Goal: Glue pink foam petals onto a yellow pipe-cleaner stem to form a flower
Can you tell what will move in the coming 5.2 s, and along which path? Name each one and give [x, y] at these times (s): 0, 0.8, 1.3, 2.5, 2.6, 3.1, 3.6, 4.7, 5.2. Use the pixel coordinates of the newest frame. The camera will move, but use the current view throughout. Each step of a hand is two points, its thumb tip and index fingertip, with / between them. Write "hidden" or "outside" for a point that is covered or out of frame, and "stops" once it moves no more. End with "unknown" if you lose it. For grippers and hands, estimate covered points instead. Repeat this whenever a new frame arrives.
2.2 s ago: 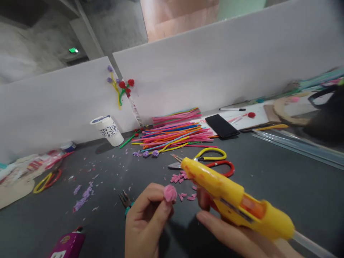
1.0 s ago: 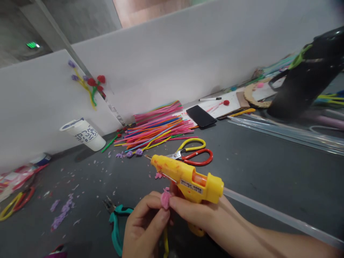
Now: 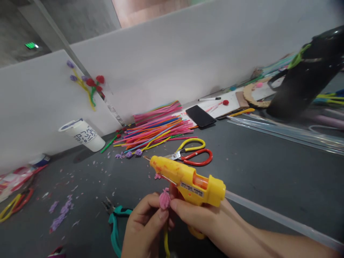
yellow hot glue gun: [188, 184] [188, 184] [188, 186] [202, 220] [200, 221] [198, 217] [196, 218] stops
pink flower on yellow pipe-cleaner stem: [164, 201] [166, 201] [166, 200] [126, 189] stops
left hand: [172, 207]/[168, 209] [174, 208]/[170, 210] [172, 206]/[168, 204] [133, 195]/[130, 190] [133, 194]/[130, 190] [131, 193]/[132, 193] stops
right hand: [168, 199]/[169, 204] [169, 199]/[170, 205] [168, 200]/[170, 200] [170, 210]/[178, 222] [171, 217]/[179, 229] [171, 221]/[179, 233] [172, 216]/[183, 233] [173, 217]/[175, 228] [175, 218]/[179, 231]

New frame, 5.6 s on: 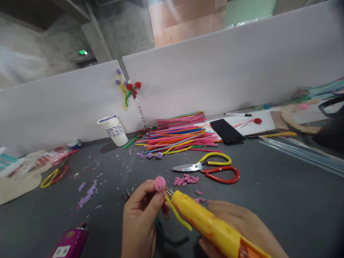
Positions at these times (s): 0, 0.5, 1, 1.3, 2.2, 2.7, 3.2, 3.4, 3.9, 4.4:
yellow hot glue gun: [223, 235] [222, 235] [220, 234] [228, 220] [184, 234] stops
pink flower on yellow pipe-cleaner stem: [160, 184] [160, 184] [160, 183] [150, 176] [167, 181] [181, 191] [179, 191] [183, 195] [189, 200] [191, 202]
small pink petal: hidden hidden hidden hidden hidden hidden [191, 200] [191, 202] [195, 208] [195, 207]
left hand: [165, 189]/[164, 189] [166, 189]/[165, 190] [166, 190]/[165, 190] [155, 182]/[153, 180] [171, 187]/[171, 191] [186, 198]/[187, 201] [185, 198]/[184, 197] [189, 203]/[187, 201] [194, 207]/[193, 214] [194, 210]/[194, 217]
right hand: [198, 231]/[206, 245] [197, 234]/[208, 248] [198, 226]/[207, 248] [198, 215]/[203, 229] [192, 198]/[194, 205] [193, 201]/[190, 207] [188, 200]/[192, 203] [191, 203]/[196, 207] [198, 204]/[204, 214] [197, 201]/[203, 208]

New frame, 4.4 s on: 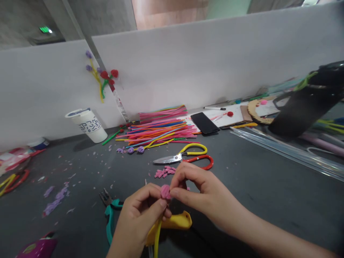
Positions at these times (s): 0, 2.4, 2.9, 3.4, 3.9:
pink flower on yellow pipe-cleaner stem: [166, 192] [169, 215] [170, 216] [169, 216] [151, 190]
right hand: [171, 190]/[175, 196] [190, 217]/[179, 227] [196, 217]/[179, 228] [193, 213]/[179, 231] [184, 197]/[177, 203]

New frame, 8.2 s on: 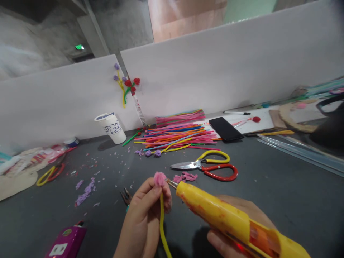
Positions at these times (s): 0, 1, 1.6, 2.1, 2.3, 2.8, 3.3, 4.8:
yellow hot glue gun: [234, 222] [189, 188] [174, 181] [180, 182] [182, 183] [189, 189] [228, 166] [236, 223]
pink flower on yellow pipe-cleaner stem: [160, 180] [185, 219] [174, 226] [182, 220] [182, 218] [183, 218] [167, 192] [162, 180]
left hand: [164, 184]/[163, 180] [203, 215]/[180, 217] [188, 217]/[191, 197] [197, 217]/[204, 214] [202, 213]/[205, 214] [202, 218]/[210, 220] [178, 195]/[178, 201] [165, 186]/[163, 182]
right hand: [196, 224]/[206, 239] [194, 178]/[177, 182] [214, 183]/[210, 184] [208, 183]/[215, 207] [212, 177]/[214, 198] [191, 199]/[177, 195] [212, 167]/[206, 174] [229, 217]/[201, 231]

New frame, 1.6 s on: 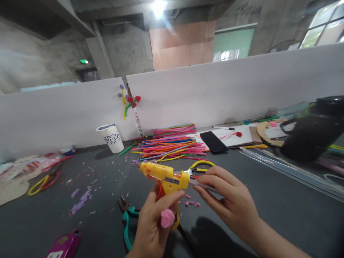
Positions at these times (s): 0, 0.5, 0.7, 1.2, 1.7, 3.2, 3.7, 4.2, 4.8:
yellow hot glue gun: [168, 182] [175, 183] [177, 184] [181, 189] [208, 170] [206, 205] stops
pink flower on yellow pipe-cleaner stem: [167, 218] [173, 214] [173, 213] [174, 214] [162, 195] [158, 183] [158, 183] [159, 184] [148, 176]
left hand: [177, 209]/[181, 196] [185, 210]/[191, 211] [188, 208]/[192, 211] [189, 213]/[196, 216] [171, 197]/[171, 203] [161, 187]/[159, 185] [163, 187]/[160, 187] [162, 186]/[160, 185] [152, 179]/[150, 179]
right hand: [199, 185]/[195, 185] [194, 185]/[200, 205] [197, 179]/[199, 198] [181, 197]/[170, 195] [197, 171]/[194, 178] [204, 203]/[188, 223] [200, 203]/[192, 222] unknown

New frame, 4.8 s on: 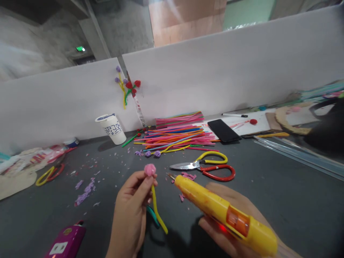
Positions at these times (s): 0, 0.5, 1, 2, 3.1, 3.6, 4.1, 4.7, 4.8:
yellow hot glue gun: [223, 213] [170, 234] [185, 237] stops
pink flower on yellow pipe-cleaner stem: [150, 171] [153, 170] [167, 178] [176, 185] [190, 200] [187, 196] stops
left hand: [155, 174]/[152, 174] [158, 174]/[157, 175] [171, 183]/[172, 186] [180, 193]/[183, 195] [191, 202]/[190, 214] [190, 198]/[190, 211] stops
right hand: [194, 217]/[203, 227] [183, 224]/[180, 210] [184, 192]/[183, 198] [191, 201]/[193, 197] [199, 201]/[199, 209] [201, 202]/[201, 205] [199, 205]/[198, 209] stops

